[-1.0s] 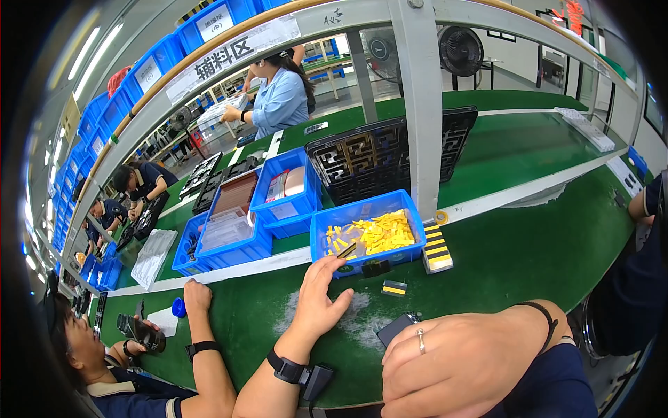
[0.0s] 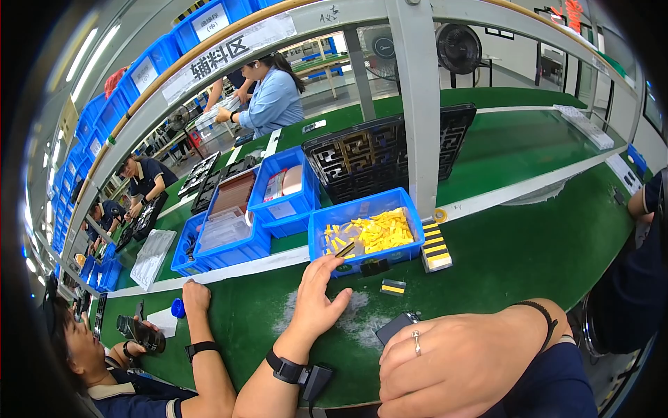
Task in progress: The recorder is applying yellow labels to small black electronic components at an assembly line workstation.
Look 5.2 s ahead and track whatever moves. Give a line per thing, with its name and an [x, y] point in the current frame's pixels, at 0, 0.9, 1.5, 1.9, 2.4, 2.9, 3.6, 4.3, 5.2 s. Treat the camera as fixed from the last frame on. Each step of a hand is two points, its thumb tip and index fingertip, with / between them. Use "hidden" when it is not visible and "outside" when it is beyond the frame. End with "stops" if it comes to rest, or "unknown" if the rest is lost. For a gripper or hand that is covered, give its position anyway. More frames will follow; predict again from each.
yellow and black label strip: [344, 250] [344, 249] [344, 250] [344, 250] hidden hidden [341, 250] [336, 248] [331, 247]
right hand: outside/[408, 415] outside/[435, 416] outside outside outside outside/[436, 416] outside/[438, 417] [449, 383]/[446, 355] [490, 193]/[487, 193]

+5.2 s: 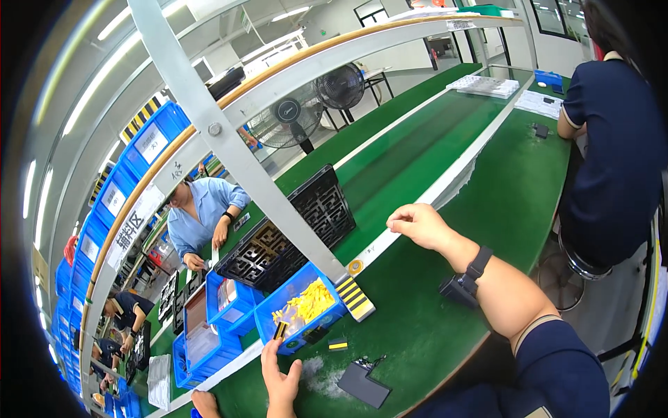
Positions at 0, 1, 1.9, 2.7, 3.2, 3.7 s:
yellow and black label strip: [280, 330] [260, 340] [256, 347] [258, 346] stops
left hand: [298, 365]/[279, 343] [282, 366]/[261, 351] [276, 371]/[255, 357] [278, 370]/[257, 355] stops
right hand: [390, 225]/[389, 225] [377, 139]/[379, 125] [402, 124]/[397, 110] [338, 156]/[332, 137] [381, 169]/[381, 161] [420, 234]/[414, 227]

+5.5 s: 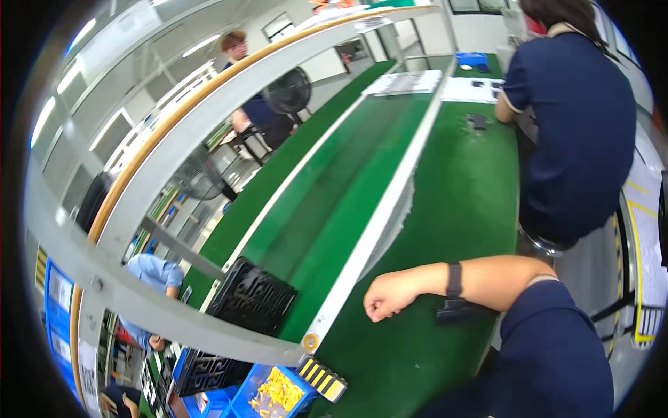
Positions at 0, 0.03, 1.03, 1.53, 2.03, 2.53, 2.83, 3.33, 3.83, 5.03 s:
black L-shaped battery component: [479, 122] [479, 122] [479, 118] [483, 115] [376, 277] outside outside outside stops
right hand: [376, 321]/[377, 318] [375, 320]/[377, 318] [482, 124]/[487, 124] [481, 121]/[489, 123] [408, 243]/[398, 248] outside outside outside outside outside

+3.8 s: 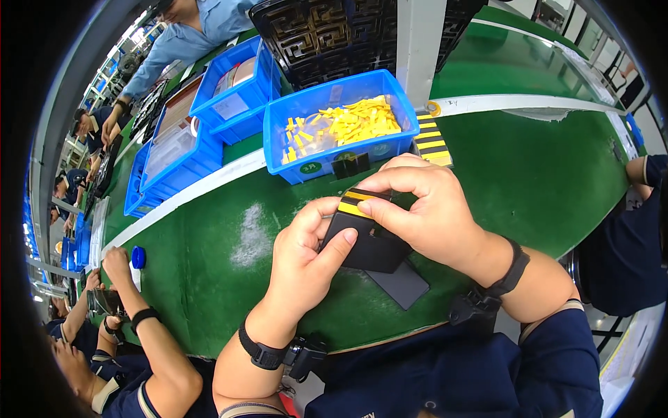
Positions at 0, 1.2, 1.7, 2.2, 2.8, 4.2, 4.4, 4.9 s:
black L-shaped battery component: [365, 242] [368, 243] [362, 240] [367, 242] [351, 235] [344, 238] [342, 232] [322, 224]
yellow and black label strip: [357, 203] [352, 202] [343, 201] [348, 204] [337, 200] [348, 196] [349, 194] [348, 229]
left hand: [353, 231]/[350, 203] [349, 229]/[346, 199] [344, 224]/[336, 196] [347, 226]/[341, 198] [341, 221]/[332, 191] [357, 219]/[347, 192] [355, 217]/[345, 191] [312, 211]/[300, 185]
right hand: [369, 203]/[365, 191] [369, 204]/[368, 193] [363, 209]/[368, 201] [378, 190]/[377, 185] [364, 217]/[365, 211] [374, 197]/[370, 186] [374, 196]/[373, 186] [370, 238]/[376, 225]

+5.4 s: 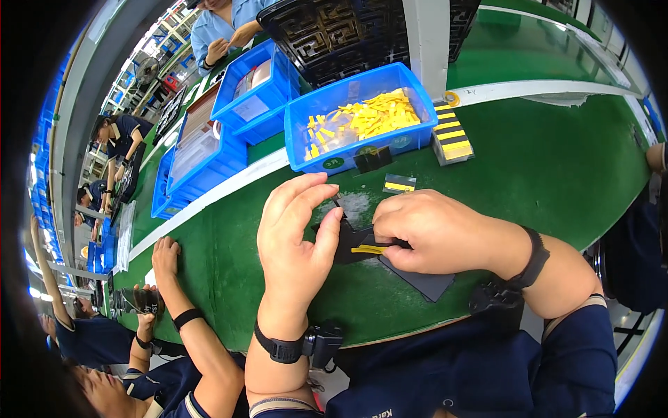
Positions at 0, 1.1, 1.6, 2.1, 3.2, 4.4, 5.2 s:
black L-shaped battery component: [353, 239] [354, 237] [354, 237] [309, 219] [259, 239] stops
yellow and black label strip: [367, 249] [365, 247] [365, 248] [365, 211] [357, 218] [371, 226] [360, 219]
left hand: [331, 212]/[330, 188] [334, 209]/[336, 200] [333, 210]/[338, 204] [284, 207]/[269, 176] [348, 218]/[346, 200] [359, 229]/[349, 180] [352, 221]/[345, 187]
right hand: [394, 250]/[397, 244] [390, 249]/[396, 241] [392, 252]/[395, 247] [387, 221]/[393, 211] [390, 182]/[386, 176] [387, 209]/[378, 212] [384, 189]/[378, 183]

